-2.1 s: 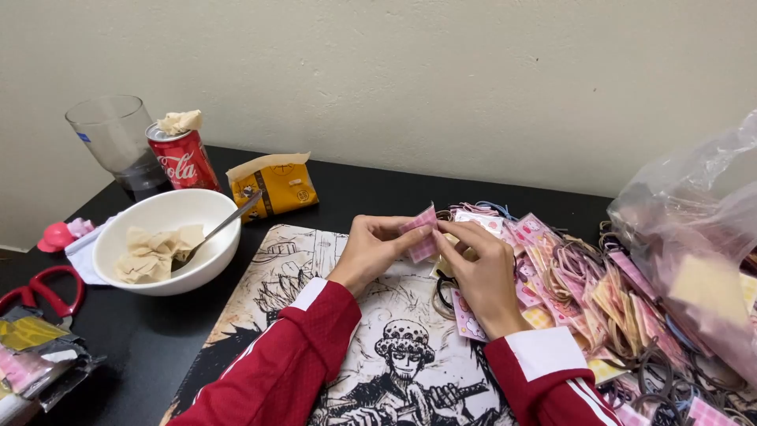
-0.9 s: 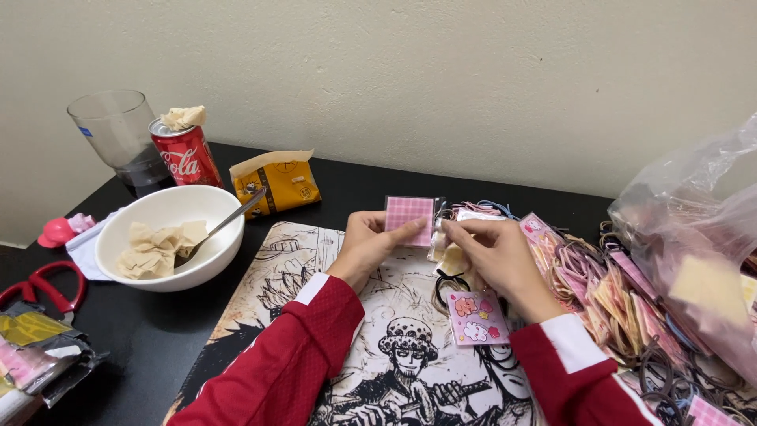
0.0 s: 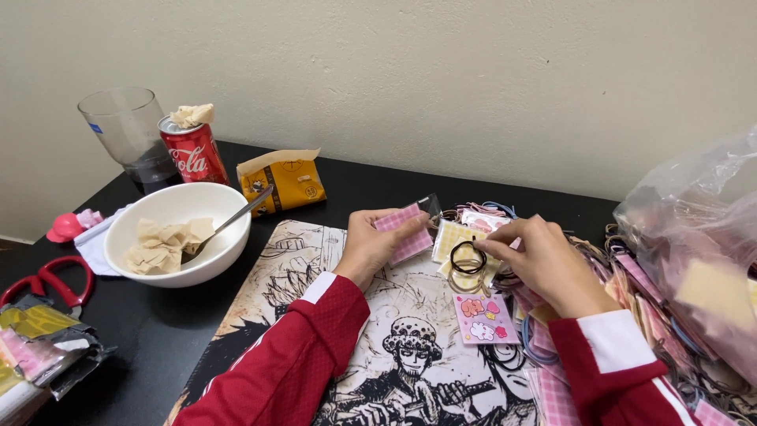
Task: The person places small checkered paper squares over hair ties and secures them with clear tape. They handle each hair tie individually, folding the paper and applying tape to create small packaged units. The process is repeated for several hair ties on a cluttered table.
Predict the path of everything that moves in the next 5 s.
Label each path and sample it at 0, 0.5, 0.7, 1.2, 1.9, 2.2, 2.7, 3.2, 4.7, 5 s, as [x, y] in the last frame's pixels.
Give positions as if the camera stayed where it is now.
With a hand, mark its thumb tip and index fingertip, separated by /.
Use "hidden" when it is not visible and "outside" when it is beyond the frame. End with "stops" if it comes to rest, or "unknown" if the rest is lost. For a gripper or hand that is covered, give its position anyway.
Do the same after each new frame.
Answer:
pink checkered packet: [406, 232] [408, 234] [410, 234] [416, 237] [422, 235] [431, 237] [435, 240] [434, 239] [441, 250] [436, 246]
black hair ties: [468, 257] [461, 227] [434, 228] [447, 241] hidden hidden hidden hidden hidden hidden
left hand: [433, 224]/[425, 217] [433, 226]/[427, 215] [441, 232]/[431, 217] [449, 249]/[439, 222] [454, 254]/[446, 221] [438, 231]/[434, 221] [442, 233]/[439, 221] [441, 237]/[440, 227] [447, 242]/[446, 218] [435, 228]/[435, 212]
right hand: [484, 248]/[483, 244] [464, 227]/[473, 224] [438, 228]/[438, 216] [447, 235]/[449, 224] [441, 241]/[446, 230] [440, 235]/[452, 226] [447, 233]/[446, 231] [440, 229]/[433, 229] [463, 234]/[481, 202] [455, 233]/[472, 207]

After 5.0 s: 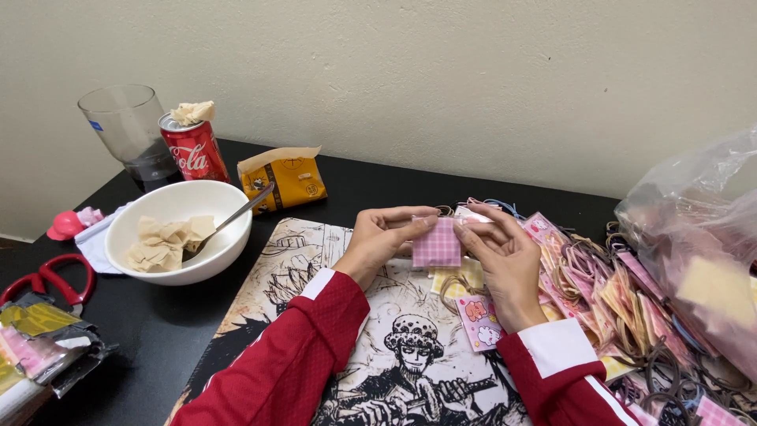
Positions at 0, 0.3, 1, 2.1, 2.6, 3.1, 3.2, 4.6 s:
pink checkered packet: [436, 243] [442, 236] [444, 235] [444, 235] [440, 229] [488, 232] [570, 224] hidden
yellow checkered packet: [459, 275] [459, 275] [459, 275] [459, 275] [459, 275] [459, 275] [459, 275] [432, 245]
left hand: [435, 225]/[435, 209] [434, 228]/[433, 208] [436, 241]/[434, 213] [438, 228]/[435, 212] [427, 208]/[427, 206] [445, 217]/[458, 218] [437, 208]/[442, 207] [436, 240]/[434, 226]
right hand: [456, 230]/[473, 204] [472, 221]/[480, 216] [467, 220]/[470, 217] [466, 225]/[474, 218] [460, 218]/[477, 195] [504, 215]/[498, 201] [588, 200]/[574, 194] [431, 251]/[438, 228]

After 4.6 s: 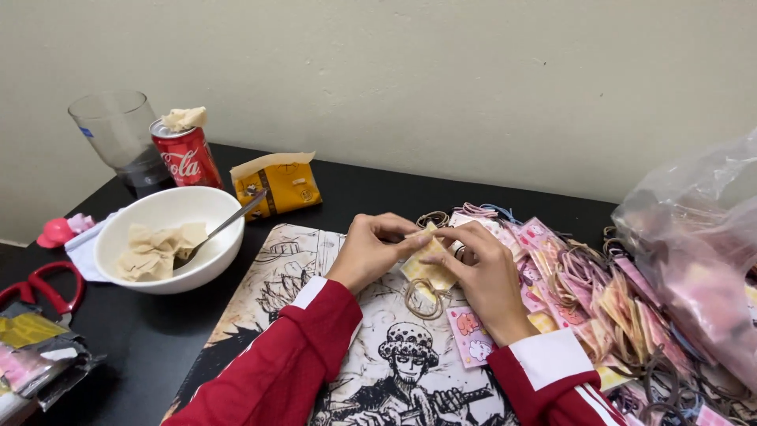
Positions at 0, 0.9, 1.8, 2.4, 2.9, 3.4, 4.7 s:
yellow checkered packet: [427, 251] [436, 226] [446, 244] [433, 231] [423, 231] [399, 214] [424, 233]
tan hair ties: [423, 298] [423, 298] [423, 298] [423, 298] [423, 298] [433, 306] [449, 249]
left hand: [431, 245]/[429, 231] [456, 235]/[446, 221] [442, 239]/[453, 232] [434, 228]/[434, 198] [442, 233]/[434, 203] [425, 214]/[410, 203] [460, 248]/[444, 233]
right hand: [426, 256]/[433, 233] [445, 236]/[452, 217] [459, 234]/[456, 228] [466, 226]/[466, 219] [466, 226]/[467, 218] [441, 306]/[451, 306] [454, 236]/[460, 227]

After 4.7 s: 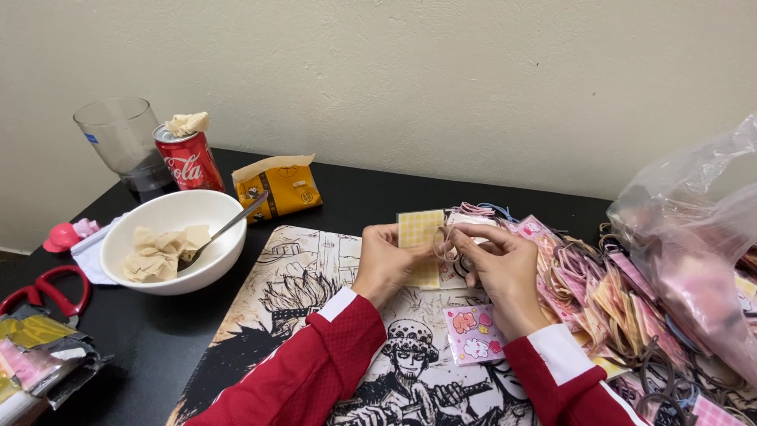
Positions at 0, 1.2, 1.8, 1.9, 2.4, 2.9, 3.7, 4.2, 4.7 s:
yellow checkered packet: [421, 231] [422, 239] [422, 238] [421, 238] [425, 241] [417, 237] [442, 232] [442, 234] [446, 239]
tan hair ties: [445, 244] [444, 239] [446, 238] [443, 240] [447, 232] [452, 222] hidden hidden hidden
left hand: [457, 245]/[441, 231] [450, 241]/[442, 227] [461, 238]/[451, 231] [460, 237]/[452, 231] [450, 244]/[440, 222] [442, 230]/[433, 222] [451, 230]/[441, 219] [445, 230]/[438, 221] [452, 242]/[443, 227]
right hand: [450, 233]/[456, 224] [455, 236]/[461, 225] [460, 233]/[464, 224] [456, 233]/[460, 223] [447, 236]/[451, 229] [463, 210]/[450, 222] [460, 222]/[460, 220] [449, 226]/[446, 225] [440, 231]/[438, 227]

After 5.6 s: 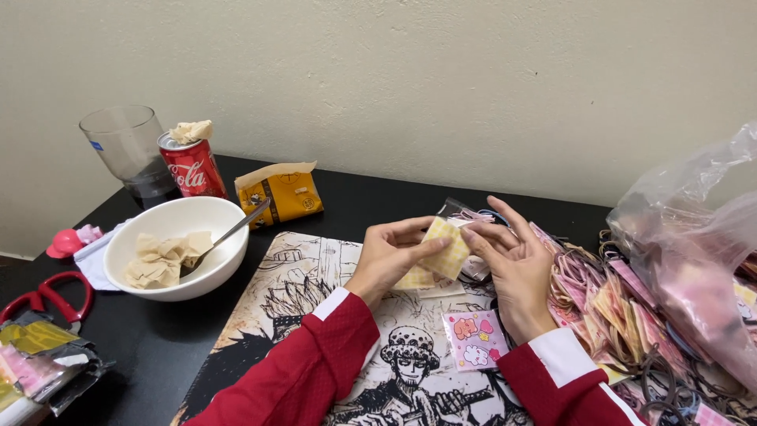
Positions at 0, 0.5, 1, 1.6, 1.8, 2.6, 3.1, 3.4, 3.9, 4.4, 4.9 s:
yellow checkered packet: [444, 247] [439, 246] [436, 250] [439, 250] [442, 247] [443, 247] [439, 245] [433, 251] [450, 252] [464, 250] [596, 251]
left hand: [449, 243]/[440, 217] [436, 240]/[426, 220] [444, 243]/[438, 226] [438, 241]/[436, 223] [444, 254]/[440, 223] [439, 241]/[434, 224] [432, 227]/[428, 222] [442, 242]/[436, 230] [453, 249]/[447, 224] [461, 238]/[454, 227] [452, 237]/[454, 223]
right hand: [463, 237]/[492, 197] [456, 233]/[463, 223] [452, 238]/[457, 226] [469, 227]/[462, 231] [467, 230]/[466, 229] [465, 232]/[468, 229] [456, 237]/[462, 229] [444, 240]/[449, 236] [463, 239]/[466, 235] [481, 238]/[482, 230] [609, 237]/[606, 212]

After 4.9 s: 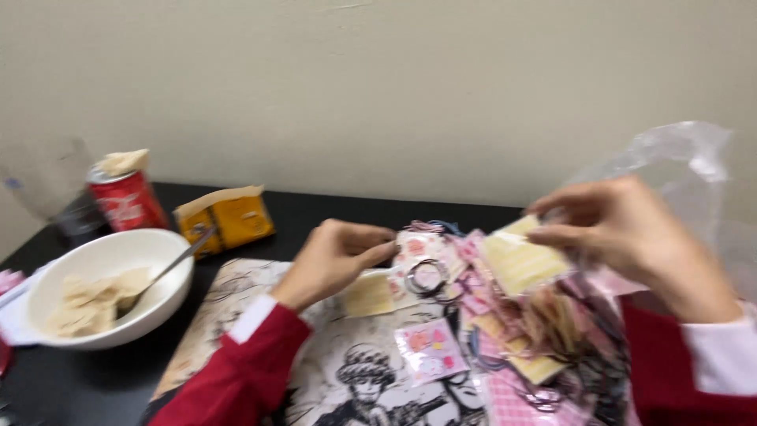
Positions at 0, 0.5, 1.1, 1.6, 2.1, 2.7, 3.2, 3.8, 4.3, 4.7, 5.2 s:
yellow checkered packet: [368, 296] [364, 291] [367, 262] [382, 261] [377, 251] [385, 250] [388, 262] [376, 250] [348, 249] [357, 253] [364, 258]
black hair ties: [426, 277] [426, 277] [426, 277] [426, 277] [426, 277] [426, 277] [426, 277] [426, 277] [426, 277] [419, 266] [398, 230]
left hand: [396, 252]/[398, 238] [362, 296]/[359, 272] [368, 248]/[360, 222] [384, 270]/[375, 226] [391, 254]/[390, 247] [396, 262]/[393, 250] [392, 261]/[394, 248] [381, 255]/[381, 240] [377, 244]/[370, 244] [381, 256]/[373, 244] [390, 265]/[380, 246]
right hand: [532, 241]/[529, 219] [728, 214]/outside [386, 257]/[386, 247] [395, 254]/[398, 242] [394, 253]/[407, 244] [396, 265]/[397, 250] [404, 258]/[402, 246] [419, 253]/[416, 245] [409, 272]/[404, 266] [431, 282]/[434, 278] [397, 250]/[406, 235]

